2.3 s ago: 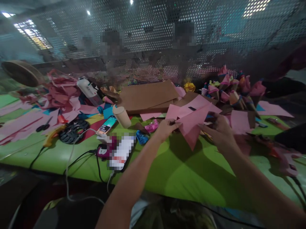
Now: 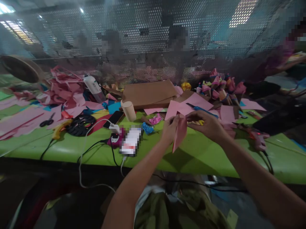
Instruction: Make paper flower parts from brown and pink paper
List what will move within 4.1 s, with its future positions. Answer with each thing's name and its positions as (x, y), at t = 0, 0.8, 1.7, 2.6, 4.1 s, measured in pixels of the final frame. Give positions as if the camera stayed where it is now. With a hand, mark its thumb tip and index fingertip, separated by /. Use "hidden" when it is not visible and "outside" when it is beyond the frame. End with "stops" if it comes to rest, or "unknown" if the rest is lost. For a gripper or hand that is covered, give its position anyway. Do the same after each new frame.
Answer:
pink square paper sheet: (180, 132) (179, 142) (184, 151) (189, 155) (184, 147)
left hand: (180, 114)/(180, 123) (178, 121)/(179, 131) (167, 143)/(176, 135) (178, 175)/(185, 161) (170, 150)/(170, 148)
right hand: (186, 124)/(185, 119) (184, 133)/(182, 126) (204, 156)/(196, 153) (207, 165)/(198, 159) (197, 146)/(193, 146)

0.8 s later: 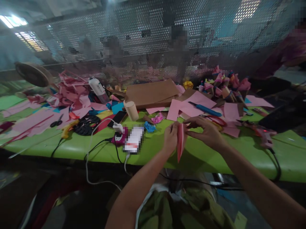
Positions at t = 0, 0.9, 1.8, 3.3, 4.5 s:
pink square paper sheet: (181, 140) (186, 148) (191, 153) (186, 145) (187, 145)
left hand: (179, 119)/(181, 129) (169, 141)/(178, 133) (180, 173)/(187, 159) (172, 148)/(172, 146) (172, 146)/(172, 146)
right hand: (185, 131)/(183, 124) (206, 153)/(198, 151) (210, 163)/(200, 157) (200, 144)/(196, 144) (200, 145)/(195, 143)

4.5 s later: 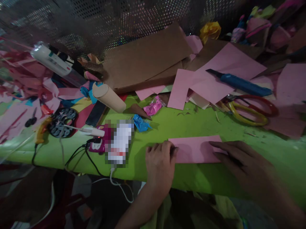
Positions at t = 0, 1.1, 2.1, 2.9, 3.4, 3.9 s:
pink square paper sheet: (196, 149) (194, 147) (196, 147) (195, 149) (196, 148) (188, 147)
left hand: (173, 149)/(172, 150) (181, 155)/(189, 148) (196, 180)/(197, 153) (173, 180)/(177, 158) (173, 179)/(179, 159) (173, 175)/(171, 149)
right hand: (217, 153)/(208, 145) (215, 149)/(208, 142) (207, 180)/(205, 161) (214, 181)/(212, 163) (218, 157)/(215, 139) (194, 148)/(188, 137)

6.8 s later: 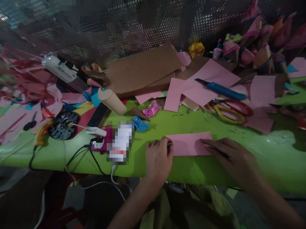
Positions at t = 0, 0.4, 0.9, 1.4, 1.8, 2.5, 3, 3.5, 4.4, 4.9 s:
pink square paper sheet: (189, 144) (189, 144) (189, 143) (190, 144) (190, 144) (191, 145) (190, 142) (189, 139) (189, 114) (191, 118)
left hand: (168, 146)/(170, 144) (169, 146)/(171, 145) (179, 155)/(184, 149) (190, 173)/(186, 154) (186, 173)/(186, 151) (173, 176)/(172, 152) (173, 172)/(175, 151) (175, 124)/(172, 110) (178, 112)/(175, 112) (178, 114)/(178, 117)
right hand: (209, 147)/(200, 142) (209, 147)/(199, 142) (207, 147)/(200, 141) (211, 157)/(202, 143) (210, 171)/(203, 154) (229, 165)/(221, 151) (199, 145)/(194, 128) (210, 134)/(206, 134) (209, 113)/(204, 110) (207, 115)/(201, 114)

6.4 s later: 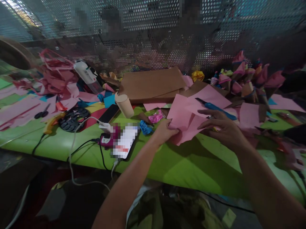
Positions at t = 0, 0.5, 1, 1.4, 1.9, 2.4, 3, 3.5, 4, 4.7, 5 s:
pink square paper sheet: (189, 123) (191, 123) (191, 120) (191, 122) (192, 122) (191, 116) (190, 132) (192, 141) (193, 147) (198, 144) (197, 145)
left hand: (181, 133)/(179, 126) (180, 118)/(185, 125) (188, 128)/(183, 129) (186, 129)/(183, 130) (180, 128)/(178, 124) (188, 122)/(184, 125) (187, 128)/(180, 130) (189, 131)/(186, 132) (183, 137)/(186, 138) (186, 137)/(188, 140) (187, 138)/(187, 140)
right hand: (198, 129)/(198, 130) (199, 121)/(204, 120) (199, 122)/(205, 120) (199, 123)/(202, 114) (200, 123)/(203, 125) (201, 120)/(204, 123) (193, 127)/(193, 121) (189, 129)/(194, 131) (189, 129)/(191, 131) (204, 119)/(204, 119) (203, 119)/(205, 123)

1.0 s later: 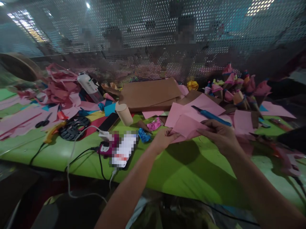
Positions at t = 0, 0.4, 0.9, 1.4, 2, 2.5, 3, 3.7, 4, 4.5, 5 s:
pink square paper sheet: (187, 128) (187, 129) (188, 130) (187, 124) (187, 140) (189, 149) (190, 154) (194, 152) (194, 152) (194, 151) (191, 149)
left hand: (185, 135)/(181, 136) (183, 136)/(181, 137) (178, 135)/(176, 131) (184, 129)/(181, 132) (184, 135)/(178, 138) (186, 138)/(184, 139) (182, 144)/(184, 145) (185, 145)/(186, 147) (185, 145)/(185, 148) (184, 144)/(186, 147) (186, 141)/(186, 146)
right hand: (195, 129)/(201, 127) (196, 130)/(198, 121) (196, 130)/(200, 132) (196, 127)/(200, 130) (190, 134)/(190, 128) (186, 136)/(192, 138) (186, 137)/(189, 138) (200, 127)/(199, 126) (199, 126)/(202, 130) (200, 125)/(203, 131) (214, 117)/(207, 121)

